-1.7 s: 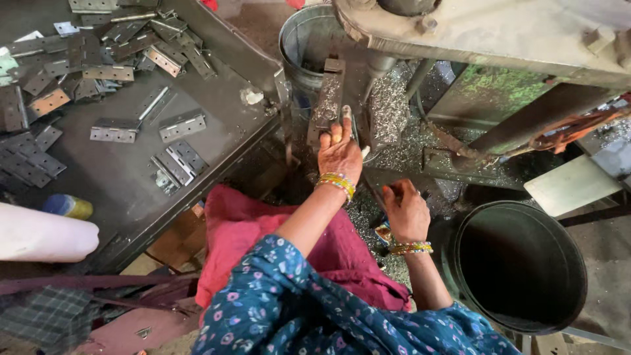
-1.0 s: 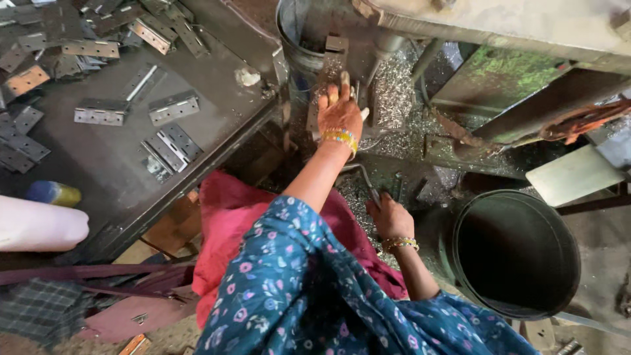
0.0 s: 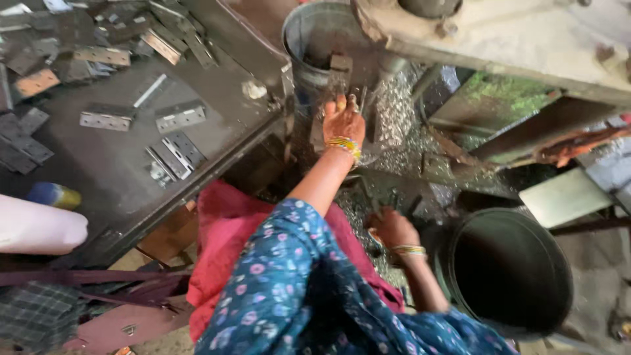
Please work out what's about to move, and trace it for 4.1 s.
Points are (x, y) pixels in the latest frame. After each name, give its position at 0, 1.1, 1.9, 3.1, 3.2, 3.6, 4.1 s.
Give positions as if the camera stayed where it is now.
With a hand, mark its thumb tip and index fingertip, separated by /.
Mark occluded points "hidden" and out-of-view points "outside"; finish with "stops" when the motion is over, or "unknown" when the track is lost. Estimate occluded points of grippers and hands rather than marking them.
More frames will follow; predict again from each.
steel butt hinge: (360, 101) (362, 83) stops
steel butt hinge: (180, 116) (180, 116) (238, 115) (356, 118) (357, 117) (355, 115) (355, 111)
bent metal lever handle: (370, 195) (385, 197) (385, 197) (369, 197) (370, 196) (369, 195) (370, 188)
left hand: (356, 118)/(353, 111) (290, 125)/(286, 126) (237, 113)/(226, 85) (357, 137)/(353, 137) (357, 136)/(353, 132) (356, 132)/(352, 128) (356, 124)/(353, 125)
right hand: (369, 213)/(380, 218) (402, 187)/(413, 182) (410, 178)/(417, 178) (369, 215)/(382, 219) (368, 219)/(373, 212) (364, 225)/(373, 220) (372, 210)/(387, 216)

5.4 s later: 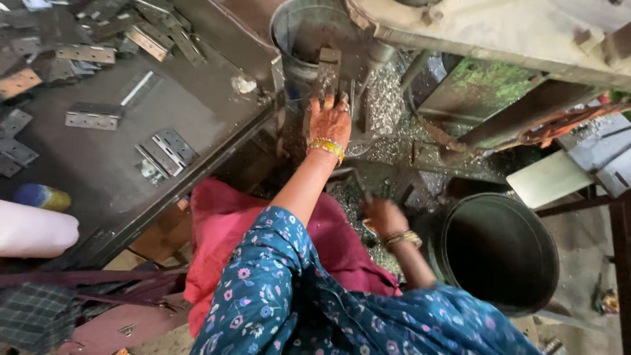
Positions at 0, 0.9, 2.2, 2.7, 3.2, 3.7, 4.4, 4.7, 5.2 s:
steel butt hinge: (348, 99) (351, 85) (349, 103) (349, 95) (350, 86) (351, 78) stops
steel butt hinge: (137, 89) (137, 89) (137, 89) (137, 89) (137, 89) (137, 89) (137, 89) (141, 86) (217, 111)
bent metal lever handle: (362, 189) (360, 199) (364, 185) (361, 190) (360, 194) (364, 193) (373, 195) (371, 185) (371, 185)
left hand: (343, 119)/(342, 116) (344, 94)/(343, 82) (355, 122)/(348, 119) (355, 118)/(344, 109) (346, 112)/(342, 106) (351, 100)/(345, 90) (314, 114)/(310, 111) (160, 84)/(138, 73) (224, 116)/(212, 100)
right hand: (362, 218)/(367, 201) (358, 211)/(373, 215) (364, 200)/(376, 199) (360, 212)/(370, 215) (357, 208)/(365, 212) (361, 207)/(375, 213) (388, 196)/(395, 190) (405, 174)/(414, 177) (395, 175)/(402, 174)

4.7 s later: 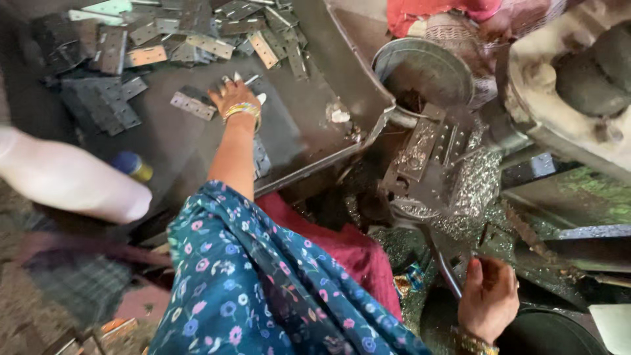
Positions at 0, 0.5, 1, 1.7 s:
steel butt hinge: (244, 86) (302, 129) (354, 143) (429, 164)
bent metal lever handle: (444, 268) (444, 268) (436, 255) (415, 258)
left hand: (256, 85)/(242, 70) (302, 132)/(297, 113) (418, 167)/(413, 166) (421, 183)/(413, 165)
right hand: (473, 258)/(482, 264) (460, 254)/(467, 255) (435, 252)/(447, 248) (398, 265)/(409, 274)

